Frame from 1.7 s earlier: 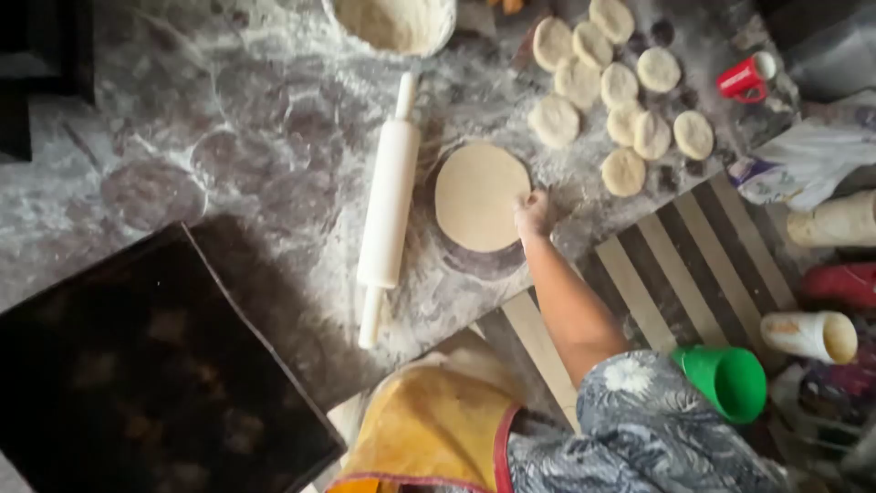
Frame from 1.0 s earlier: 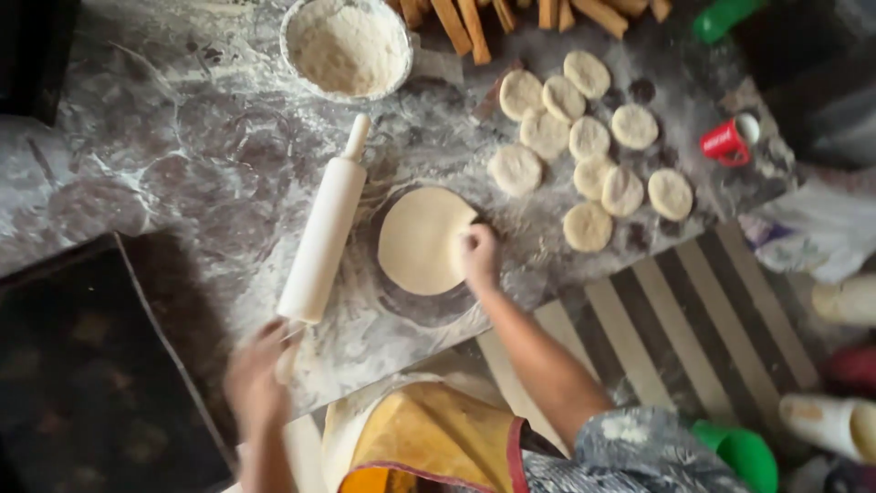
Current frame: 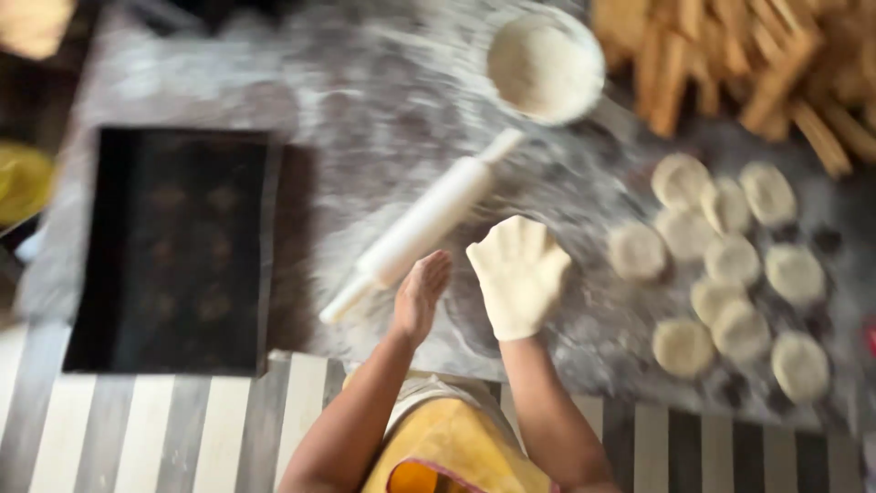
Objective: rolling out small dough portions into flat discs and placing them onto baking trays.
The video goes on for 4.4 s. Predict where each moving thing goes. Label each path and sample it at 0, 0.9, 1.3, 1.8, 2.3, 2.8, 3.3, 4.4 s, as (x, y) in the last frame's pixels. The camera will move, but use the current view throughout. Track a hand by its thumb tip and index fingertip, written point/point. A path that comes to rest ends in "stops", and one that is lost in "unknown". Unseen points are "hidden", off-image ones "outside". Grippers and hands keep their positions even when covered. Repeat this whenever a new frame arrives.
large flat dough disc: (519, 275) (240, 204) (244, 176) (233, 168) (237, 166) (226, 161) (240, 175) (245, 172)
left hand: (420, 262)/(442, 251) (146, 147)/(184, 128) (136, 118)/(177, 110) (177, 186)/(178, 169) (138, 126)/(153, 114) (106, 117)/(116, 100) (83, 144)/(70, 132) (86, 144)/(72, 133)
right hand: (549, 247)/(534, 258) (239, 143)/(212, 125) (267, 154)/(253, 137) (202, 190)/(205, 176) (228, 162)/(229, 150) (185, 190)/(196, 156) (176, 204)/(212, 165) (157, 202)/(180, 153)

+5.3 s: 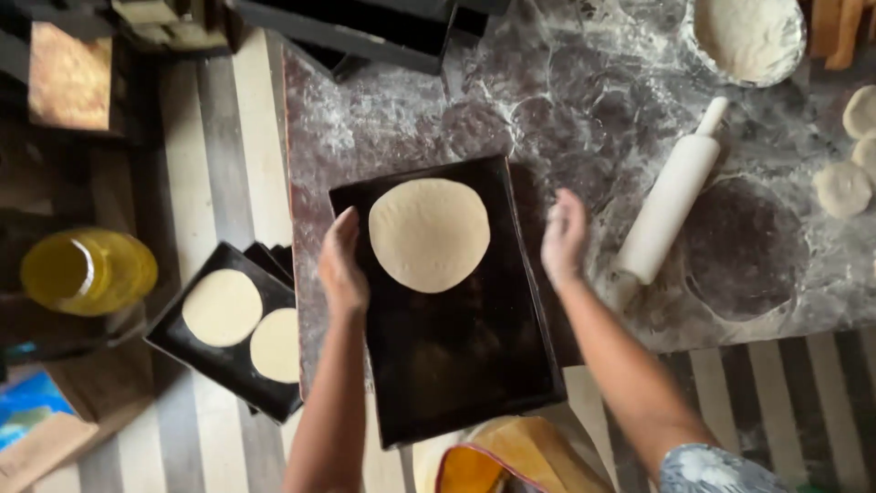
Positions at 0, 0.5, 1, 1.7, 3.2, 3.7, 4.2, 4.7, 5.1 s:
left hand: (331, 241)/(344, 217) (362, 211)/(373, 196) (390, 287)/(368, 269) (332, 319)/(314, 306) (330, 277)/(301, 275) stops
right hand: (554, 210)/(552, 196) (570, 218)/(569, 214) (569, 218)/(568, 215) (533, 249)/(532, 239) (404, 249)/(410, 198) (425, 306)/(409, 251) (433, 314)/(451, 261) (442, 294)/(478, 250) (443, 279)/(478, 235)

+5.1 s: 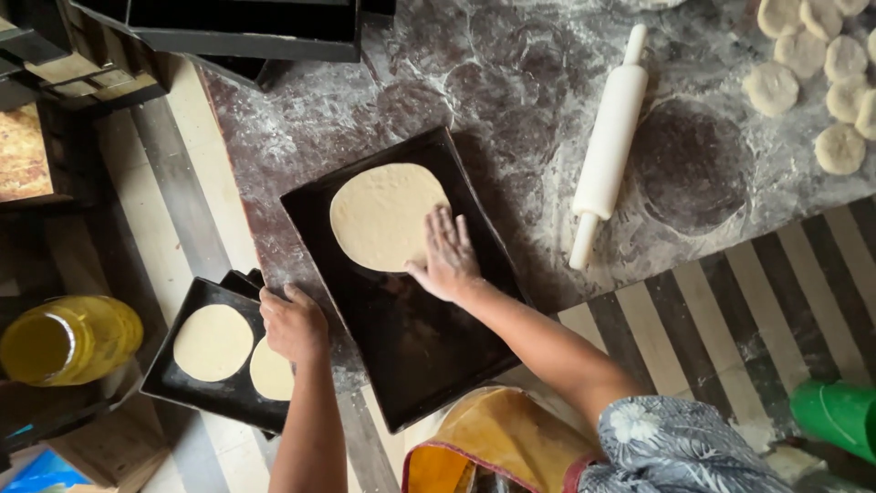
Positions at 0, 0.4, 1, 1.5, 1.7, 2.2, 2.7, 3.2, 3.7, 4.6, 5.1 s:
small round dough portion: (799, 53) (799, 53) (799, 53) (799, 53) (799, 53) (799, 53) (799, 53) (799, 53) (799, 53) (799, 53) (773, 66)
left hand: (291, 286)/(263, 289) (291, 286)/(263, 289) (289, 282)/(261, 286) (287, 282)/(259, 286) (289, 282)/(260, 286) (284, 284)/(258, 283) (282, 211)/(294, 189) (288, 208)/(298, 191) (365, 277)/(345, 261) (603, 280)/(606, 271) (694, 213)/(688, 212)
right hand: (404, 263)/(428, 213) (397, 252)/(417, 200) (380, 234)/(390, 178) (355, 241)/(359, 183) (348, 247)/(347, 190) (374, 279)/(370, 226) (614, 317)/(617, 294) (623, 336)/(624, 318) (637, 318)/(637, 297) (745, 167)/(757, 153) (755, 89)/(766, 81)

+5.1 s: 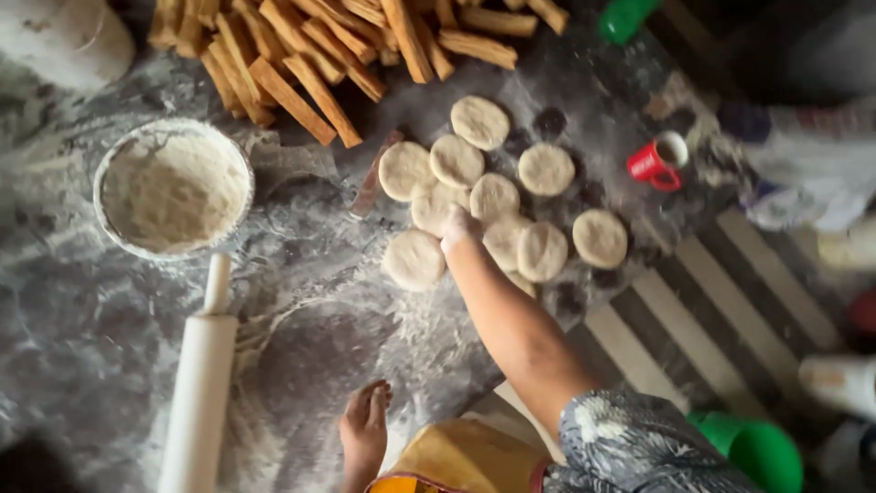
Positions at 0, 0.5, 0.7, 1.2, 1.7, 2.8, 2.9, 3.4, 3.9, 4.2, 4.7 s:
white rolling pin: (199, 408) (199, 408) (199, 408) (199, 408) (199, 408) (199, 408) (199, 408) (199, 408) (199, 408) (199, 408) (209, 379)
small round dough portion: (437, 208) (447, 194) (446, 185) (407, 355) (321, 470) (377, 418) (375, 415) (362, 421) (366, 402) (341, 392) (341, 392)
left hand: (379, 390)/(384, 383) (434, 321)/(438, 314) (436, 303)/(442, 295) (393, 362)/(402, 335) (317, 487)/(316, 463) (368, 368)/(336, 345) (368, 366)/(335, 344) (369, 363)/(337, 345) (375, 364)/(340, 345) (308, 396)/(273, 382) (207, 468)/(164, 460)
right hand: (461, 208)/(471, 196) (458, 167)/(450, 172) (459, 161)/(449, 160) (477, 308)/(468, 279) (328, 377)/(309, 338) (405, 415)/(399, 367) (405, 417)/(396, 368) (410, 422)/(397, 380) (426, 391)/(415, 358) (417, 436)/(401, 400) outside

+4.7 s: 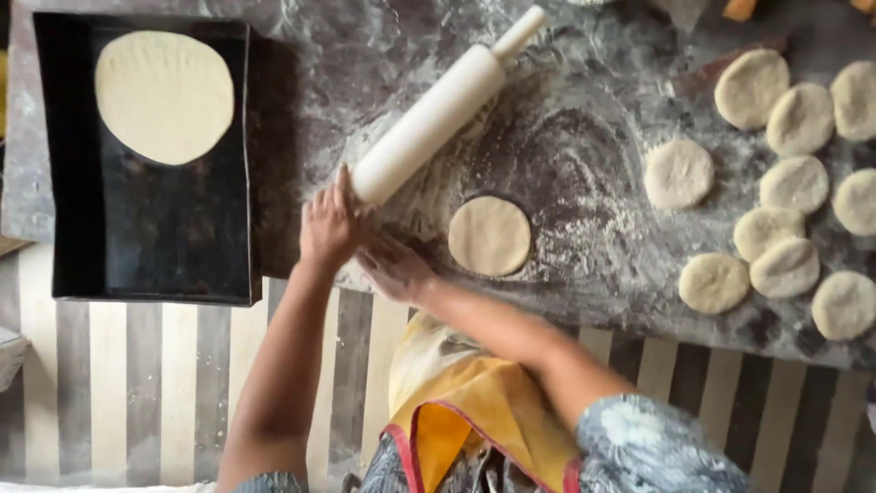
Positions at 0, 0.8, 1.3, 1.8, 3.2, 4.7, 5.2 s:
white rolling pin: (426, 126) (411, 116) (408, 116) (402, 100) (491, 224) (427, 226) (393, 205)
small round dough portion: (489, 236) (489, 236) (487, 238) (497, 232) (499, 208) (496, 169) (532, 167)
left hand: (372, 207)/(336, 166) (368, 201)/(329, 152) (370, 206)/(330, 160) (366, 198)/(329, 157) (387, 202)/(390, 195) (376, 294)/(369, 289) (374, 291)/(360, 289)
right hand: (366, 279)/(354, 240) (571, 193)/(556, 182) (427, 202)/(448, 154) (423, 243)/(428, 196) (621, 198)/(617, 219) (564, 98)/(553, 99) (557, 127)/(554, 120)

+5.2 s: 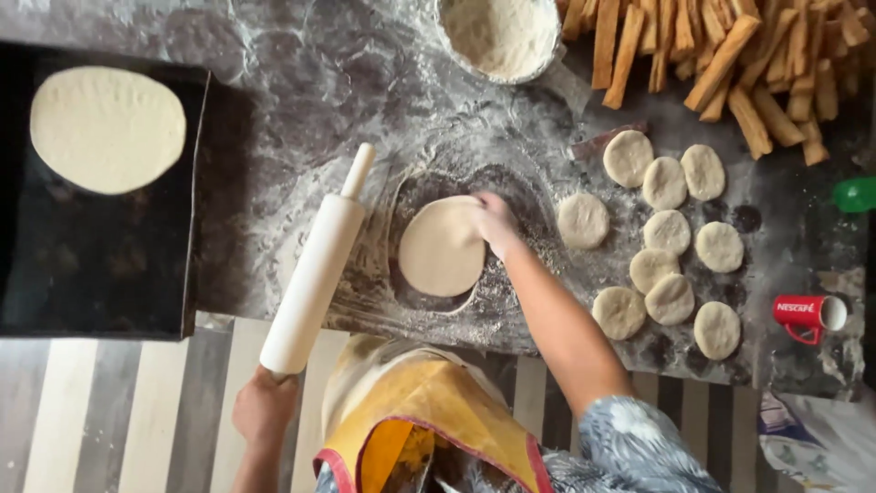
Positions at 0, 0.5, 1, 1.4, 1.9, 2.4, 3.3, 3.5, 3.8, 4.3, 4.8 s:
white rolling pin: (312, 283) (325, 272) (423, 316) (427, 231) (431, 222) (434, 306) (316, 280) (300, 271) (293, 277) (286, 273) (285, 263)
small round dough portion: (443, 245) (446, 251) (426, 274) (430, 246) (433, 232) (423, 238) (443, 252) (427, 253) stops
left hand: (289, 375)/(273, 374) (288, 354)/(271, 351) (326, 322)/(328, 308) (330, 232)/(335, 220) (335, 232)/(339, 220) (341, 333)/(341, 323) (291, 365)/(279, 361) (291, 360)/(276, 358) (288, 364)/(273, 365) (283, 363)/(268, 364) (277, 357)/(260, 360)
right hand: (462, 211)/(460, 205) (471, 249)/(499, 222) (545, 267)/(540, 275) (539, 198)/(539, 207) (539, 187)/(540, 197) (534, 242)/(534, 248) (489, 242)/(486, 242) (496, 250)/(502, 244) (433, 186)/(464, 147) (454, 185)/(448, 184) (451, 223)/(441, 206)

